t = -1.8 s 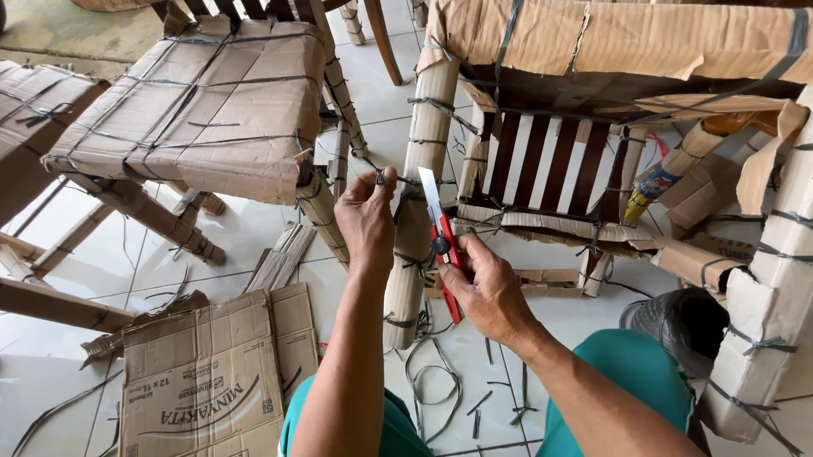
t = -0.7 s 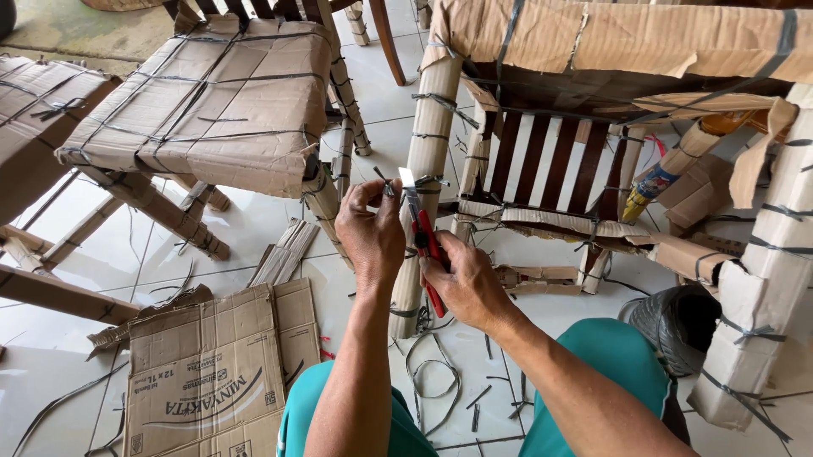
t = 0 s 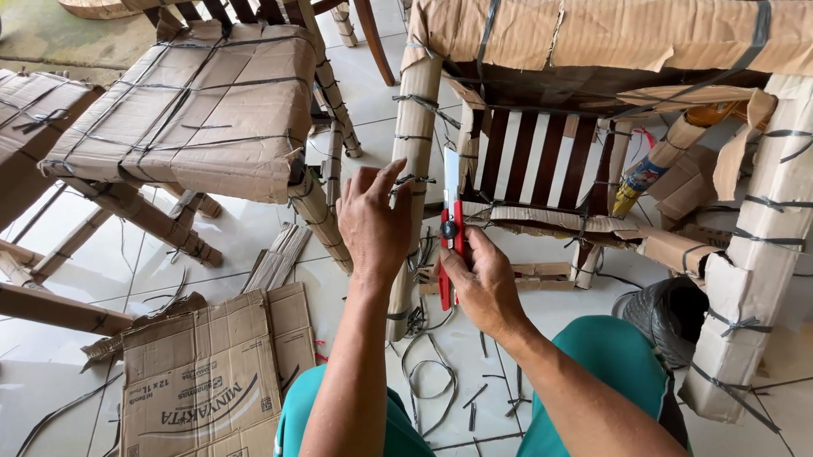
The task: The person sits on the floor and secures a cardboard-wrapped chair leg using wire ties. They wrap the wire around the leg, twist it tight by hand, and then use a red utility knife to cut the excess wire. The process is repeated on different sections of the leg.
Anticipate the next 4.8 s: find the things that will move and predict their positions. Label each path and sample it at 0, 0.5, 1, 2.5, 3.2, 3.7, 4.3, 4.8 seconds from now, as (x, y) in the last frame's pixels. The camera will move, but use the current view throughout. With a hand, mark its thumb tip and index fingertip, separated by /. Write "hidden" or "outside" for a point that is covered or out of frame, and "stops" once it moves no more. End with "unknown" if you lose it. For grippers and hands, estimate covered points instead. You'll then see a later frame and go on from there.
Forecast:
red utility knife: (450, 231) (426, 242) (412, 238) (484, 208) (440, 171) (415, 157) (417, 174) (415, 165)
short black tie end: (441, 114) (441, 114) (441, 114) (435, 118) (374, 106) (372, 106) (370, 108) (342, 121)
left hand: (407, 185)/(400, 164) (384, 181)/(383, 187) (384, 187)/(384, 189) (428, 126)/(433, 110) (372, 110)/(374, 117) (376, 112)/(378, 117) (373, 115)/(375, 119) (342, 122)/(350, 136)
right hand: (443, 252)/(439, 243) (424, 265)/(417, 253) (412, 257)/(405, 253) (477, 227)/(466, 216) (438, 195)/(432, 191) (419, 185)/(413, 185) (424, 196)/(415, 200) (418, 186)/(410, 194)

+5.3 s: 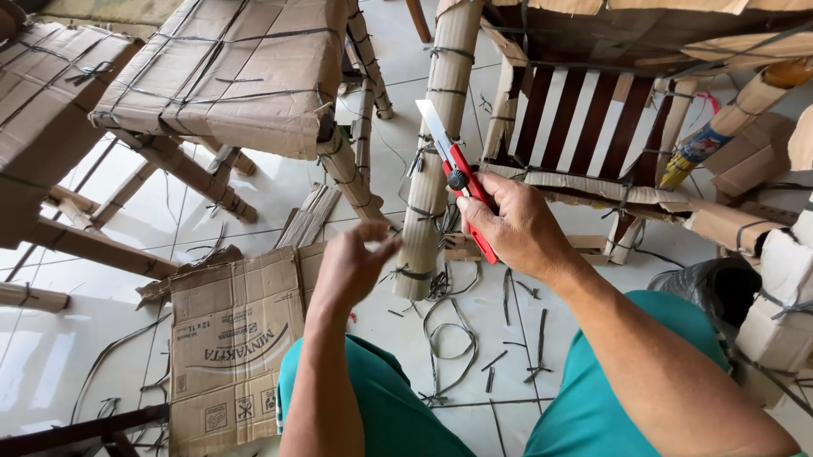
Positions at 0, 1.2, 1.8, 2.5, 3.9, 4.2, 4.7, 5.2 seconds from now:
red utility knife: (459, 179) (408, 293) (466, 265) outside outside outside outside outside
left hand: (401, 243)/(390, 231) (388, 282)/(385, 287) (341, 224)/(343, 225) (778, 264)/(788, 246) (812, 198)/outside outside (810, 238)/(766, 255) (786, 301)/(777, 297)
right hand: (462, 201)/(455, 210) (420, 319)/(429, 326) (473, 290)/(477, 300) outside outside outside outside outside

